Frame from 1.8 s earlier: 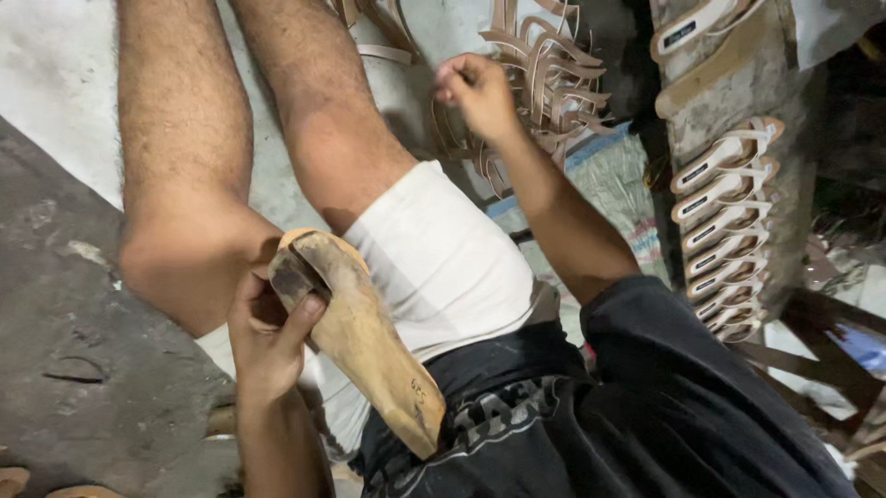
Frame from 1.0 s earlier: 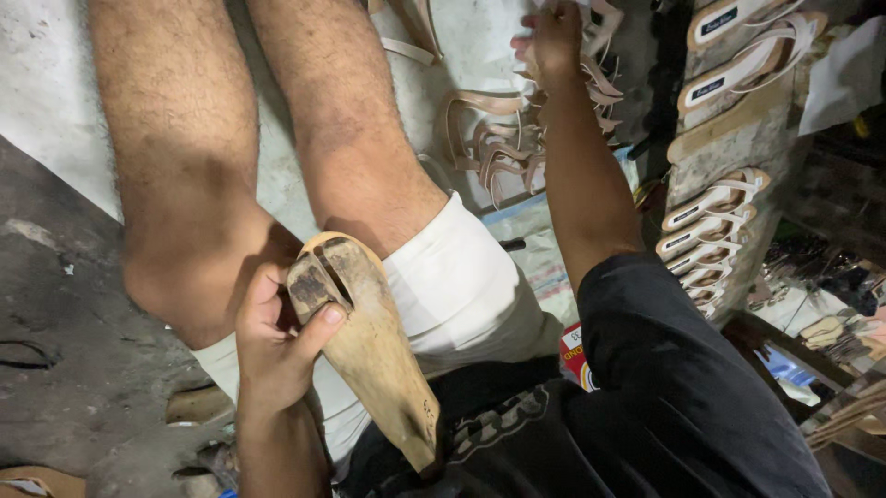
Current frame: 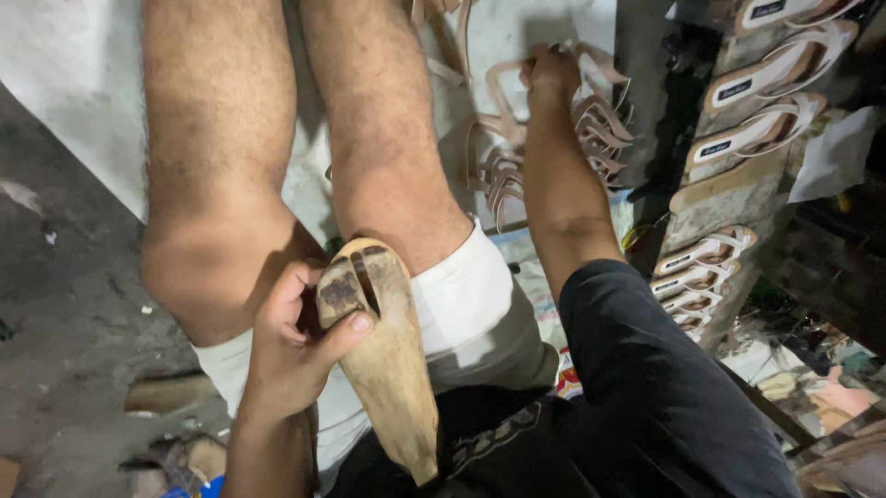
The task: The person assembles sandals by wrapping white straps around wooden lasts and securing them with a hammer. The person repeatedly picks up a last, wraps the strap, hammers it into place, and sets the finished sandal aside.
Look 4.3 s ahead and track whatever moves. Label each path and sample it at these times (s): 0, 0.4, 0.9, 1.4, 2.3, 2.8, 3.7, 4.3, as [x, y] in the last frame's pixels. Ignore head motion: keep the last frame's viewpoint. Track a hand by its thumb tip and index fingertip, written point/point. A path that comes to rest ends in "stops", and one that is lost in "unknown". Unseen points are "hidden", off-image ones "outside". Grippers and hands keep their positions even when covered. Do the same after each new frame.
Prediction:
wooden shoe last with tan insole: [382, 357] [400, 397] outside outside outside outside outside outside
long white sandal strap: [509, 69] [584, 92] [598, 342] [491, 421] [524, 402] [633, 386] outside outside
left hand: [366, 314]/[347, 286] [383, 354]/[365, 317] outside/[494, 469] outside outside/[408, 463] outside/[408, 474] outside outside/[428, 481]
right hand: [539, 24]/[540, 33] [579, 60]/[563, 61] [628, 309]/[634, 311] [525, 363]/[529, 362] [594, 242]/[612, 208] [631, 355]/[633, 331] outside/[471, 496] outside/[485, 489]

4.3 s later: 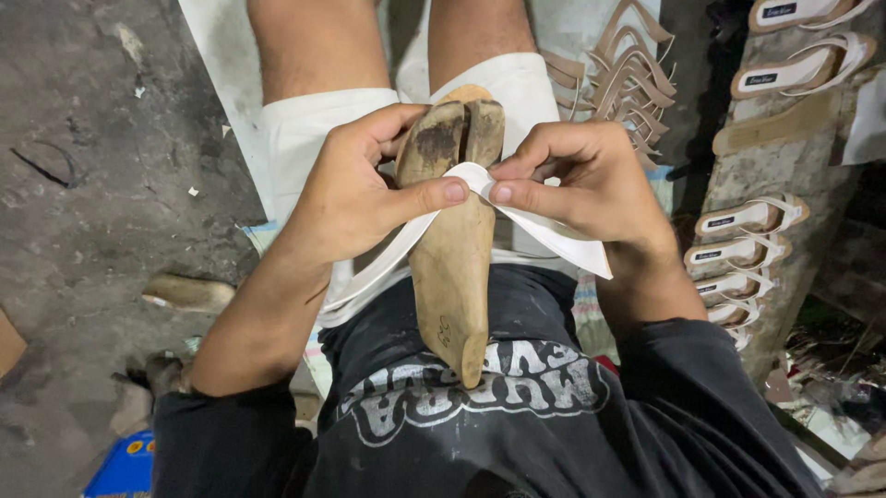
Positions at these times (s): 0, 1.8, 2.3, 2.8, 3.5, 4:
wooden shoe last with tan insole: [453, 235] [451, 92] [446, 79] stops
long white sandal strap: [469, 177] [458, 48] [453, 37] [457, 32] [457, 34] [452, 21]
left hand: [463, 195]/[458, 126] [449, 66]/[446, 45] [445, 57]/[443, 38] [450, 49]/[446, 33] [450, 52]/[445, 35] [446, 44]/[444, 23]

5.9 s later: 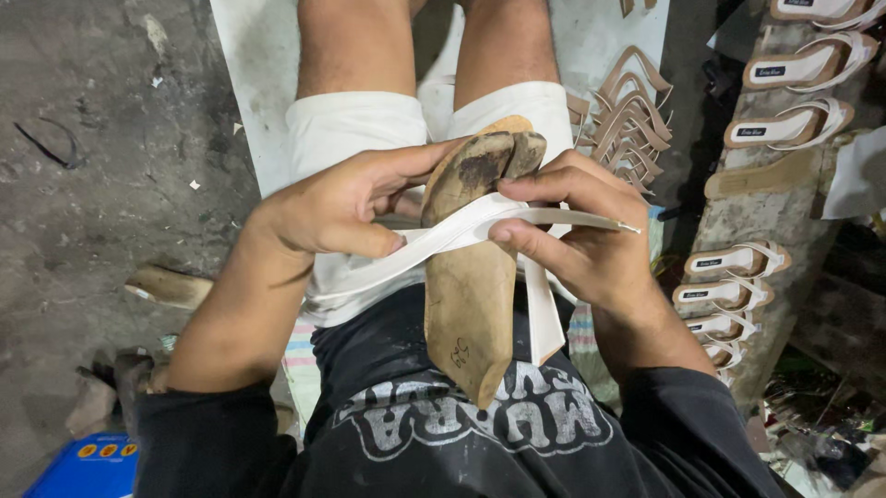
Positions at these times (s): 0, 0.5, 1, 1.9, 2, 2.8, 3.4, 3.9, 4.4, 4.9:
wooden shoe last with tan insole: [478, 256] [481, 256] [485, 253] [491, 253] [487, 254] [488, 252] [491, 256] [486, 270] [489, 277] [489, 283]
long white sandal strap: [487, 208] [489, 213] [530, 209] [505, 208] [499, 209] [493, 214] [495, 214] [477, 238] [479, 246] [478, 264]
short white sandal strap: [523, 219] [519, 220] [524, 232] [521, 232] [515, 232] [537, 226] [532, 225] [516, 239] [510, 248] [516, 265]
left hand: [403, 254]/[468, 147] [454, 237]/[487, 139] [475, 242]/[493, 142] [478, 227]/[490, 149] [483, 225]/[490, 149] [502, 245]/[499, 145] [502, 255]/[511, 136] [474, 269]/[482, 174] [468, 276]/[473, 174] [471, 288]/[478, 196]
right hand: [499, 235]/[514, 191] [505, 240]/[514, 200] [558, 226]/[558, 188] [543, 231]/[540, 211] [534, 232]/[543, 213] [532, 227]/[537, 219] [543, 217]/[545, 227] [537, 224]/[536, 213] [533, 228]/[527, 218] [534, 237]/[537, 224]

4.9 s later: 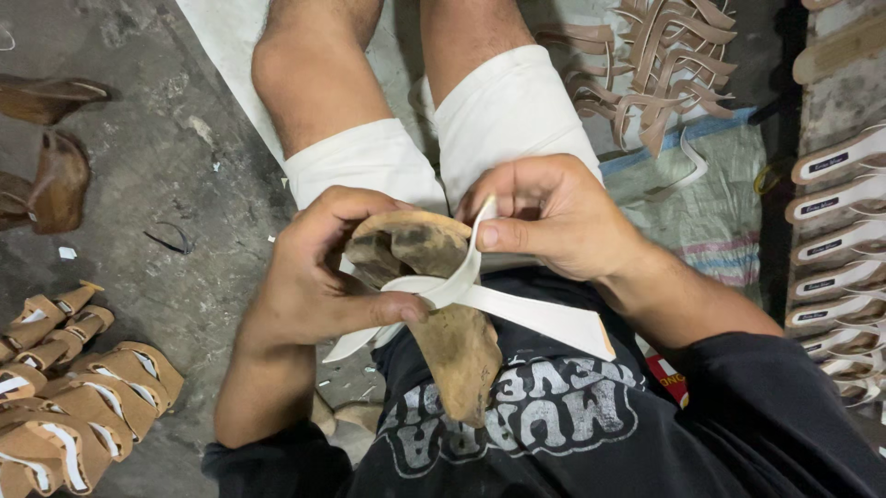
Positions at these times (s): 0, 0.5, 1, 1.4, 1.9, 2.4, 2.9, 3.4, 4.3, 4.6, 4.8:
wooden shoe last with tan insole: [432, 304] [436, 307] [448, 297] [464, 291] [467, 295] [445, 317] [478, 295] [425, 284] [445, 279] [476, 272] [463, 270]
long white sandal strap: [415, 288] [424, 289] [457, 256] [477, 239] [469, 252] [452, 298] [421, 299] [422, 226] [448, 212] [483, 202] [472, 201]
short white sandal strap: [465, 274] [464, 278] [471, 268] [419, 247] [422, 231] [429, 261] [443, 249] [387, 239] [408, 223] [438, 216] [429, 211]
left hand: [411, 315]/[400, 216] [440, 319]/[418, 215] [452, 294]/[406, 165] [387, 253]/[390, 237] [385, 214]/[383, 216] [408, 239]/[429, 225] [493, 211]/[537, 194] [392, 281]/[394, 279] [369, 248]/[461, 214] [428, 256]/[477, 223] [408, 244]/[477, 214]
right hand: [484, 236]/[489, 218] [490, 283]/[470, 228] [490, 283]/[453, 181] [487, 258]/[484, 157] [479, 234]/[495, 165] [458, 275]/[484, 195] [431, 278]/[445, 215] [461, 242]/[459, 173] [462, 180]/[441, 153] [482, 170]/[458, 142] [491, 163]/[469, 138]

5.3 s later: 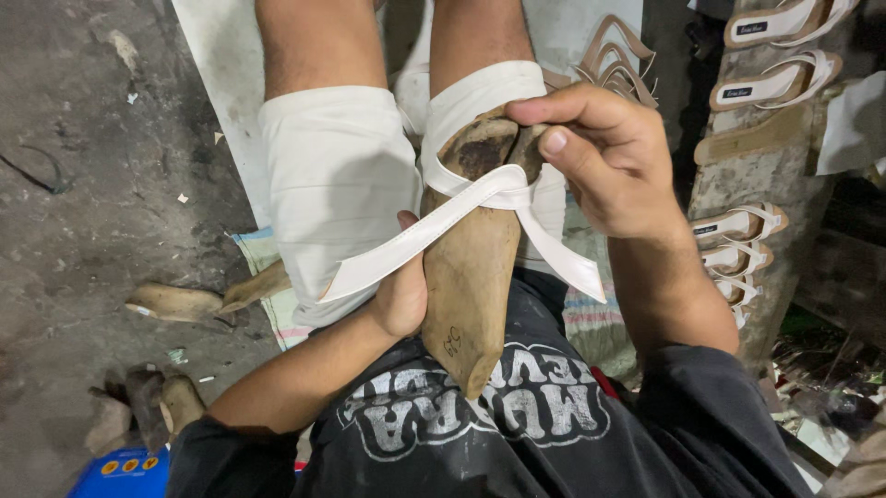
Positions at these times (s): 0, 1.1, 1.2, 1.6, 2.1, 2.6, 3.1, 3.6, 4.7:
wooden shoe last with tan insole: [475, 252] [473, 263] [489, 258] [555, 264] [565, 282] [624, 307] [660, 411] [432, 236] [374, 259]
long white sandal strap: [498, 181] [491, 223] [513, 213] [544, 228] [531, 247] [547, 342] [589, 429] [429, 205] [433, 315]
short white sandal strap: [451, 181] [440, 218] [469, 200] [580, 169] [609, 183] [661, 301] [727, 449] [398, 202] [408, 276]
left hand: [407, 212]/[478, 202] [427, 277]/[412, 268] [424, 272]/[411, 267] [464, 251]/[488, 248] [475, 250]/[477, 259] [510, 324]/[494, 319] [566, 383]/[607, 338] [434, 276]/[422, 173] [372, 318]/[406, 226]
right hand: [550, 139]/[530, 124] [537, 252]/[542, 261] [555, 241]/[552, 250] [572, 226]/[545, 203] [591, 231]/[564, 211] [659, 284]/[637, 258] [694, 359]/[687, 349] [493, 249]/[511, 256] [459, 284]/[460, 274]

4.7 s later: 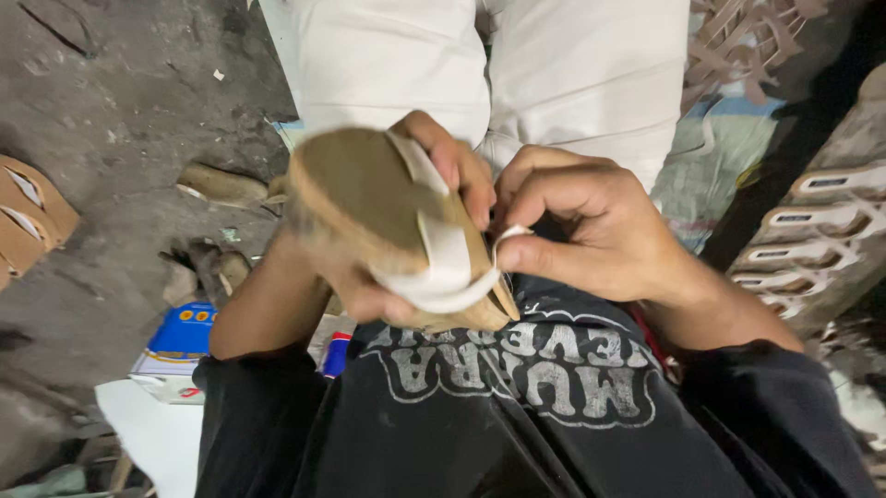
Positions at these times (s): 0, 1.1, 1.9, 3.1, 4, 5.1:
wooden shoe last with tan insole: [401, 228] [479, 63] outside hidden outside outside
long white sandal strap: [471, 293] [485, 131] outside hidden outside outside
short white sandal strap: [443, 256] [476, 4] outside hidden outside outside
dark metal hammer: hidden hidden hidden [595, 152] [743, 67] [778, 201]
left hand: [392, 306]/[450, 183] [507, 128]/outside outside unknown
right hand: [509, 261]/[513, 244] [511, 155]/[501, 96] [703, 1]/[703, 0] [557, 168]/[570, 153] [682, 119]/[662, 104] [673, 167]/[653, 156]

